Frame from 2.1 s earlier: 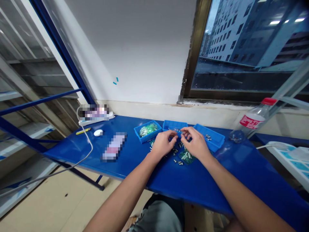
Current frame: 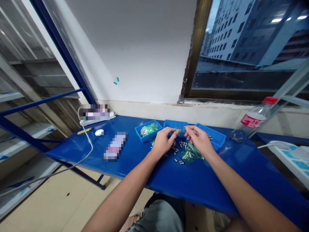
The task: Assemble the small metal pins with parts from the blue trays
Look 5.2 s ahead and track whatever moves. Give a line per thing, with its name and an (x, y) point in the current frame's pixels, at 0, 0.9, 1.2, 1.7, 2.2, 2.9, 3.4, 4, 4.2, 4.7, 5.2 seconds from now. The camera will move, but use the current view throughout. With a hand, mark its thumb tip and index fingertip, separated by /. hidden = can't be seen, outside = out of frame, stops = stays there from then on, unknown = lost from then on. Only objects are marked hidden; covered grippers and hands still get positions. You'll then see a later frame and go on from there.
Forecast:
small green circuit board: (182, 131) (181, 130) (178, 133) (176, 131) (176, 131) (176, 132) (156, 125) hidden hidden hidden hidden
left hand: (178, 133)/(179, 132) (178, 134)/(177, 128) (182, 141)/(181, 131) (179, 134)/(176, 131) (178, 134)/(178, 132) (184, 141)/(182, 133) (158, 126)/(162, 120) (154, 131)/(149, 130) (158, 129)/(154, 122) (183, 136)/(187, 136) (176, 134)/(177, 130)
right hand: (186, 128)/(184, 129) (181, 133)/(183, 133) (183, 131)/(180, 132) (181, 134)/(181, 133) (183, 131)/(181, 131) (181, 133)/(180, 133) (184, 130)/(183, 133) (175, 144)/(172, 142) (174, 145)/(170, 145) (177, 143)/(175, 140) (180, 136)/(177, 132)

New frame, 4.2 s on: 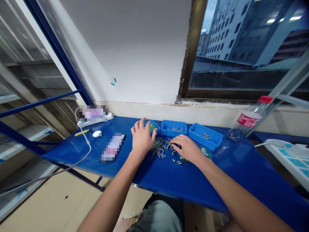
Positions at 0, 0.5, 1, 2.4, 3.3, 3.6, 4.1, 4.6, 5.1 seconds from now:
left hand: (156, 129)/(152, 123) (181, 136)/(184, 136) (174, 134)/(175, 130) (177, 141)/(174, 135) (178, 136)/(178, 133) (174, 137)/(174, 130) (175, 134)/(171, 127) (176, 139)/(177, 137) (173, 145)/(177, 143)
right hand: (172, 145)/(168, 145) (176, 143)/(173, 140) (178, 136)/(175, 133) (176, 136)/(174, 137) (179, 137)/(177, 136) (176, 136)/(175, 136) (177, 135)/(176, 138) (179, 131)/(179, 135) (180, 130)/(179, 137)

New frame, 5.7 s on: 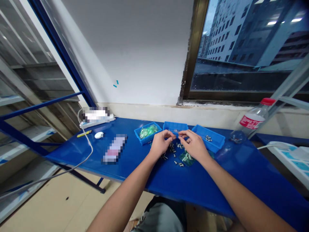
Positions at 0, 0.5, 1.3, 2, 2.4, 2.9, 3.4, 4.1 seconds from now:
left hand: (174, 138)/(174, 138) (179, 137)/(175, 134) (175, 141)/(178, 139) (178, 138)/(178, 139) (177, 140)/(179, 138) (176, 138)/(177, 134) (185, 156)/(185, 146) (175, 139)/(179, 137)
right hand: (180, 137)/(178, 136) (180, 139)/(176, 135) (178, 139)/(178, 138) (180, 140)/(178, 138) (179, 138)/(178, 137) (180, 140)/(177, 138) (196, 130)/(193, 127) (187, 133)/(184, 134)

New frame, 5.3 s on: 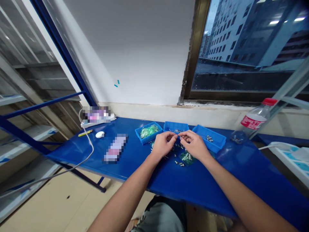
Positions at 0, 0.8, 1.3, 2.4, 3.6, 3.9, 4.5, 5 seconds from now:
small green circuit board: hidden hidden hidden (181, 134) (177, 133) (177, 133) (174, 132) (176, 133)
left hand: (177, 137)/(178, 136) (177, 140)/(177, 134) (177, 143)/(178, 138) (179, 137)/(179, 135) (176, 136)/(179, 133) (178, 136)/(179, 130) (176, 136)/(176, 130) (177, 137)/(177, 132)
right hand: (180, 138)/(178, 137) (179, 140)/(179, 136) (193, 132)/(190, 130) (186, 131)/(185, 128) (183, 133)/(179, 132) (180, 137)/(179, 135) (179, 139)/(177, 135) (181, 135)/(180, 134)

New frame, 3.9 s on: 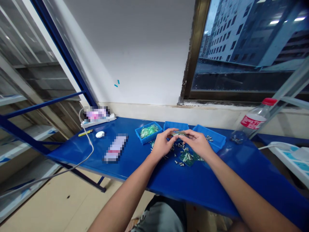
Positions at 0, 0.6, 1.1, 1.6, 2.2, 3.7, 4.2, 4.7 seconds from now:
small green circuit board: (177, 133) (173, 132) (176, 133) (152, 129) hidden hidden hidden hidden
left hand: (178, 136)/(179, 130) (176, 136)/(176, 130) (177, 137)/(177, 132) (154, 129)/(153, 130) (168, 134)/(170, 132) stops
right hand: (180, 137)/(179, 134) (179, 139)/(177, 135) (181, 135)/(180, 134) (184, 135)/(181, 134) (193, 141)/(192, 141) (199, 136)/(193, 135) (199, 138)/(195, 134) (191, 136)/(189, 134)

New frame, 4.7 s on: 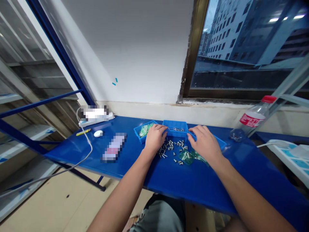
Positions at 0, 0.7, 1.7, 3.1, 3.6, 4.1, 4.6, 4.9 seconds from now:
left hand: (167, 132)/(169, 129) (171, 134)/(175, 133) (172, 134)/(174, 133) (174, 138)/(177, 134) stops
right hand: (190, 134)/(188, 132) (174, 147)/(174, 149) (176, 142)/(173, 142) (178, 137)/(175, 136) (177, 136)/(177, 135) (178, 138)/(175, 136) (177, 136)/(176, 134) (177, 136)/(178, 134)

